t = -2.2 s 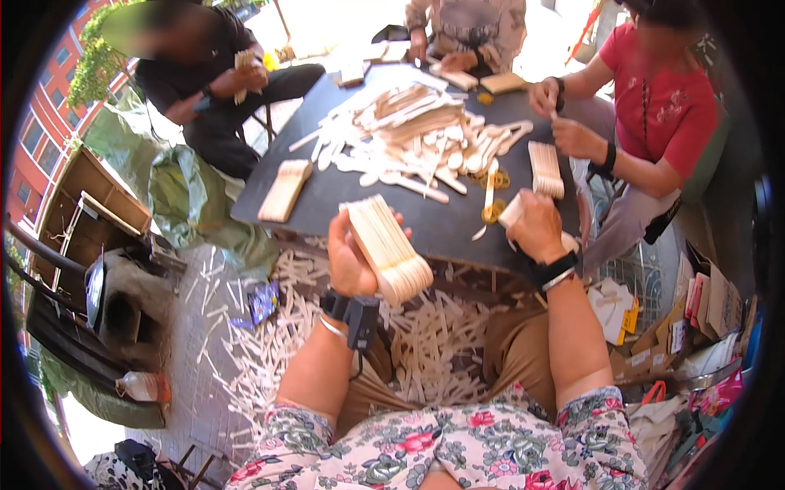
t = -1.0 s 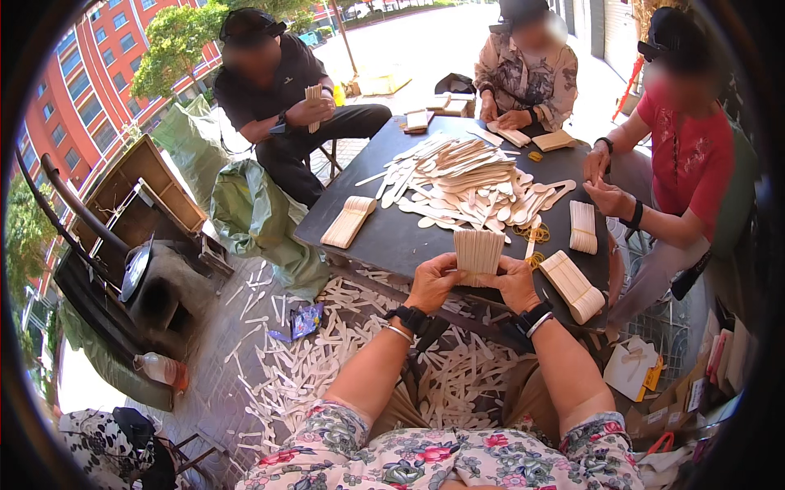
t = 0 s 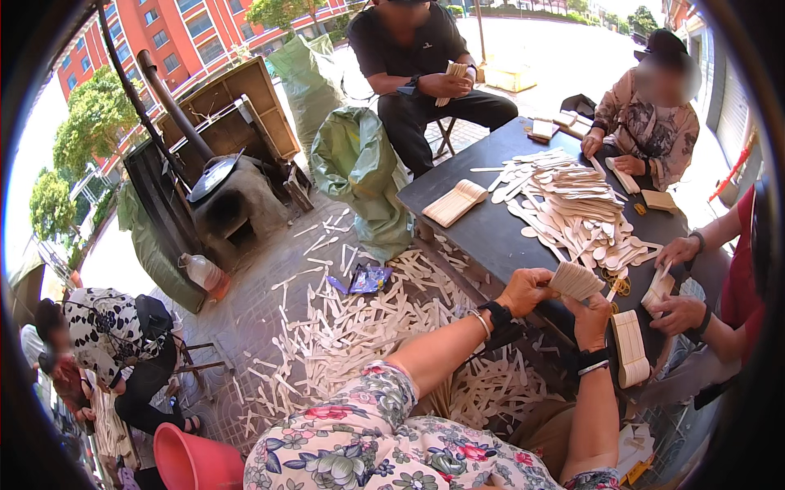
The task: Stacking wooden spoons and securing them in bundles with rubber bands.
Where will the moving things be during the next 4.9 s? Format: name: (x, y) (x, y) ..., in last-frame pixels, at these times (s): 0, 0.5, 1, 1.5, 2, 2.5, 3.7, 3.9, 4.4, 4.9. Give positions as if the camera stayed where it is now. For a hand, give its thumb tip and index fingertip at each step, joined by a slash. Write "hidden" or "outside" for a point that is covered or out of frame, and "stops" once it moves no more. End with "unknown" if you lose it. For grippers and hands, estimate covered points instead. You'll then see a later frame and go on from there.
rubber-banded bundle of wooden spoons: (575, 283) (575, 291) (554, 309) (540, 328) (534, 334) (518, 337) (568, 279) (565, 284) (562, 293) (555, 302)
left hand: (557, 295)/(563, 282) (554, 304)/(557, 289) (531, 337)/(536, 319) (520, 359)/(524, 340) (515, 359)/(521, 343) (500, 365)/(505, 348) (557, 304)/(563, 293) (555, 308)/(562, 297) (562, 298)/(565, 287) (564, 305)/(568, 289)
right hand: (568, 299)/(575, 289) (565, 308)/(568, 300) (538, 338)/(540, 326) (526, 356)/(527, 345) (521, 364)/(521, 346) (509, 364)/(509, 349) (567, 300)/(574, 287) (562, 305)/(568, 294) (556, 319)/(565, 308) (549, 331)/(557, 317)

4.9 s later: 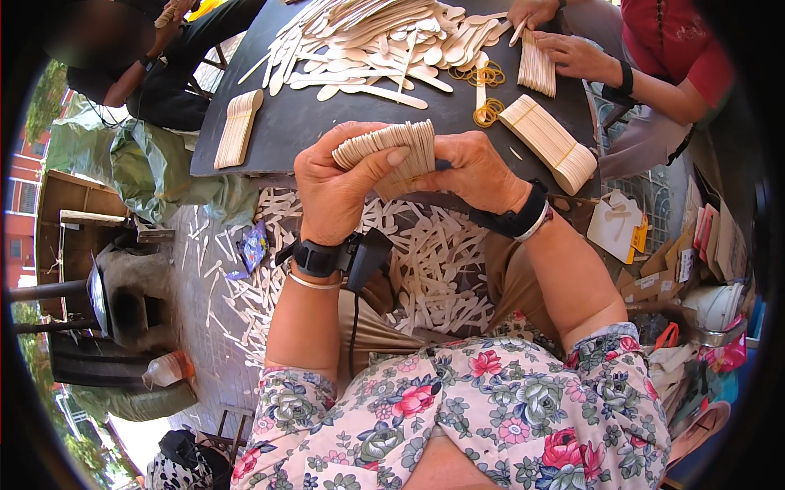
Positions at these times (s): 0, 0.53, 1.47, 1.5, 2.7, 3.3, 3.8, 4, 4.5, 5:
rubber-banded bundle of wooden spoons: (395, 156) (397, 165) (425, 123) (424, 120) (481, 88) (441, 102) (436, 80) (425, 98) (409, 122) (406, 150)
left hand: (402, 156)/(393, 132) (362, 127)/(361, 119) (352, 127)/(368, 126) (353, 127)/(368, 127) (138, 446)/(139, 444) (283, 155)/(285, 140) (391, 133)/(374, 120) (438, 163)/(363, 85) (434, 175)/(374, 68) (375, 120)/(421, 87)
right hand: (418, 189)/(416, 165) (431, 183)/(430, 168) (439, 83)/(454, 66) (438, 79)/(453, 55) (463, 36)/(466, 23) (405, 76)/(419, 53) (434, 23)/(452, 17) (489, 34)/(480, 43) (456, 94)/(433, 105) (425, 176)/(407, 166)

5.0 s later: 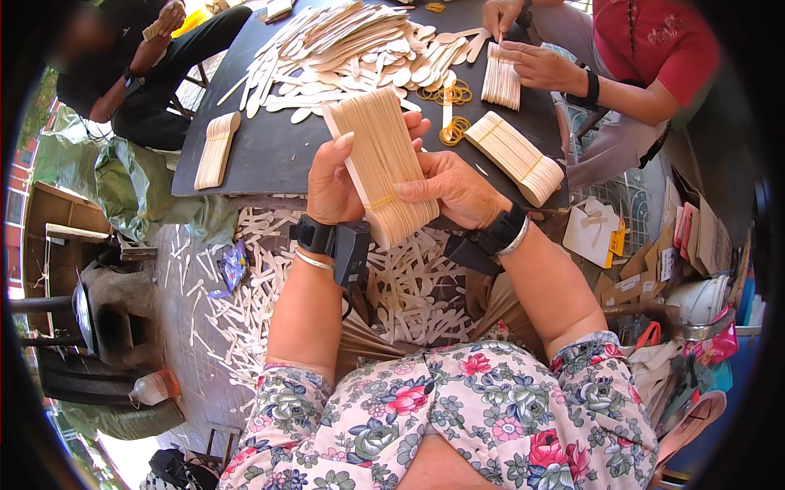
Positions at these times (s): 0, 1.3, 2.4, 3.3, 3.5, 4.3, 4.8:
rubber-banded bundle of wooden spoons: (381, 165) (382, 181) (395, 189) (398, 183) (384, 176) (366, 211) (387, 213)
left hand: (351, 138)/(395, 104) (384, 165)/(387, 151) (402, 179)/(403, 162) (378, 164)/(381, 146) (339, 147)/(353, 136) (287, 187)/(368, 127) (353, 222)/(399, 147)
right hand: (400, 189)/(383, 180) (397, 212)/(392, 196) (405, 195)/(398, 176) (412, 178)/(401, 162) (407, 178)/(397, 168) (410, 205)/(387, 203) (402, 237)/(380, 204)

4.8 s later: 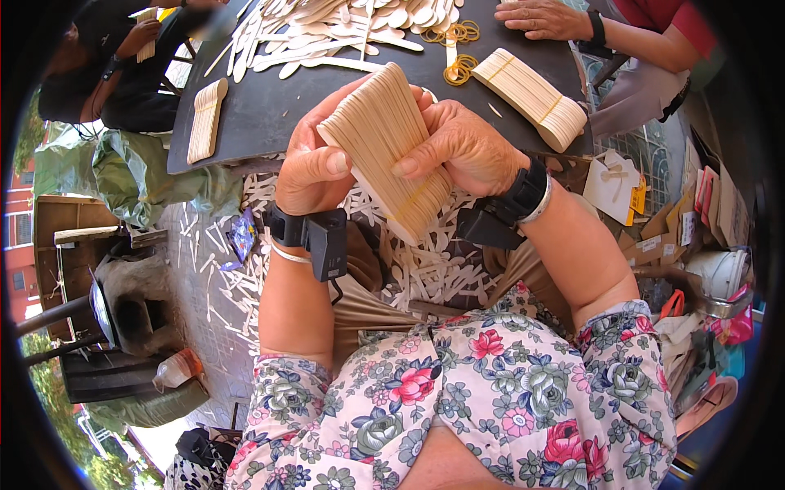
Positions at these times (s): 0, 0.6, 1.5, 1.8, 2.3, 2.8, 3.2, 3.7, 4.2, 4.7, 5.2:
rubber-banded bundle of wooden spoons: (386, 149) (395, 157) (372, 139) (341, 134) (334, 128) (360, 99) (365, 95) (372, 95) (388, 107) (414, 151) (428, 169)
left hand: (344, 157)/(396, 80) (366, 184)/(400, 84) (341, 138)/(372, 70) (260, 108)/(319, 60) (260, 116)/(311, 59) (318, 107)/(298, 89) (385, 128)/(337, 81) (379, 121)/(334, 81) (406, 145)/(349, 107) (385, 137)/(397, 129) (404, 151)/(409, 148)
right hand: (405, 176)/(380, 143) (410, 169)/(384, 142) (393, 134)/(373, 126) (413, 115)/(385, 130) (404, 127)/(382, 135) (409, 99)/(413, 73) (388, 119)/(401, 70) (407, 107)/(418, 57) (411, 83)/(410, 61) (429, 93)/(416, 71) (432, 99)/(416, 90)

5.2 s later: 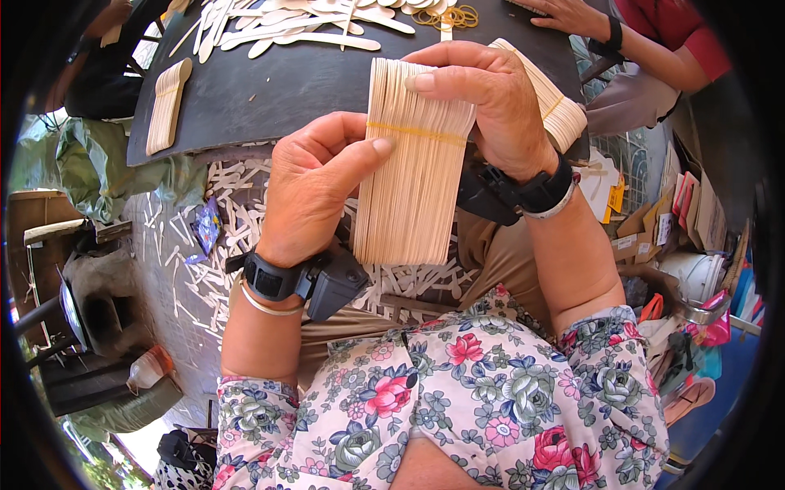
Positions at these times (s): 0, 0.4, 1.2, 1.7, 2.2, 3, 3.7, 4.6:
rubber-banded bundle of wooden spoons: (412, 162) (417, 161) (415, 175) (413, 178) (414, 173) (412, 184) (419, 186) (401, 145)
left hand: (386, 141)/(391, 136) (392, 150)/(397, 133) (396, 145)/(384, 108) (396, 153)/(381, 113) (395, 152)/(378, 108) (380, 158)/(370, 122) (383, 171)/(377, 128) (389, 146)/(366, 100)
right hand: (422, 82)/(403, 72) (428, 81)/(410, 79) (413, 114)/(399, 104) (411, 125)/(396, 110) (409, 119)/(394, 106) (395, 134)/(385, 122) (404, 123)/(392, 117) (397, 99)/(404, 68)

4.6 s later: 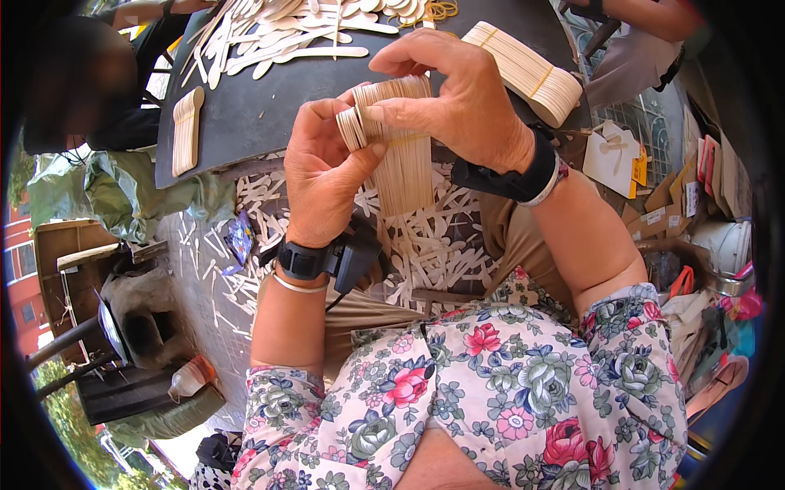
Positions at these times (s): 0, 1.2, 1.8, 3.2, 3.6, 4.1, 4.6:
rubber-banded bundle of wooden spoons: (397, 145) (400, 130) (383, 114) (384, 124) (382, 115) (401, 162) (394, 153)
left hand: (387, 147)/(358, 107) (400, 149)/(379, 118) (395, 123)/(358, 111) (355, 97)/(360, 80) (344, 101)/(362, 90) (357, 110)/(379, 97) (350, 97)/(374, 91)
right hand: (386, 103)/(388, 73) (421, 128)/(421, 143) (408, 92)/(407, 102) (383, 114)/(398, 115) (374, 130)/(381, 123) (372, 136)/(381, 128) (365, 114)/(386, 116)

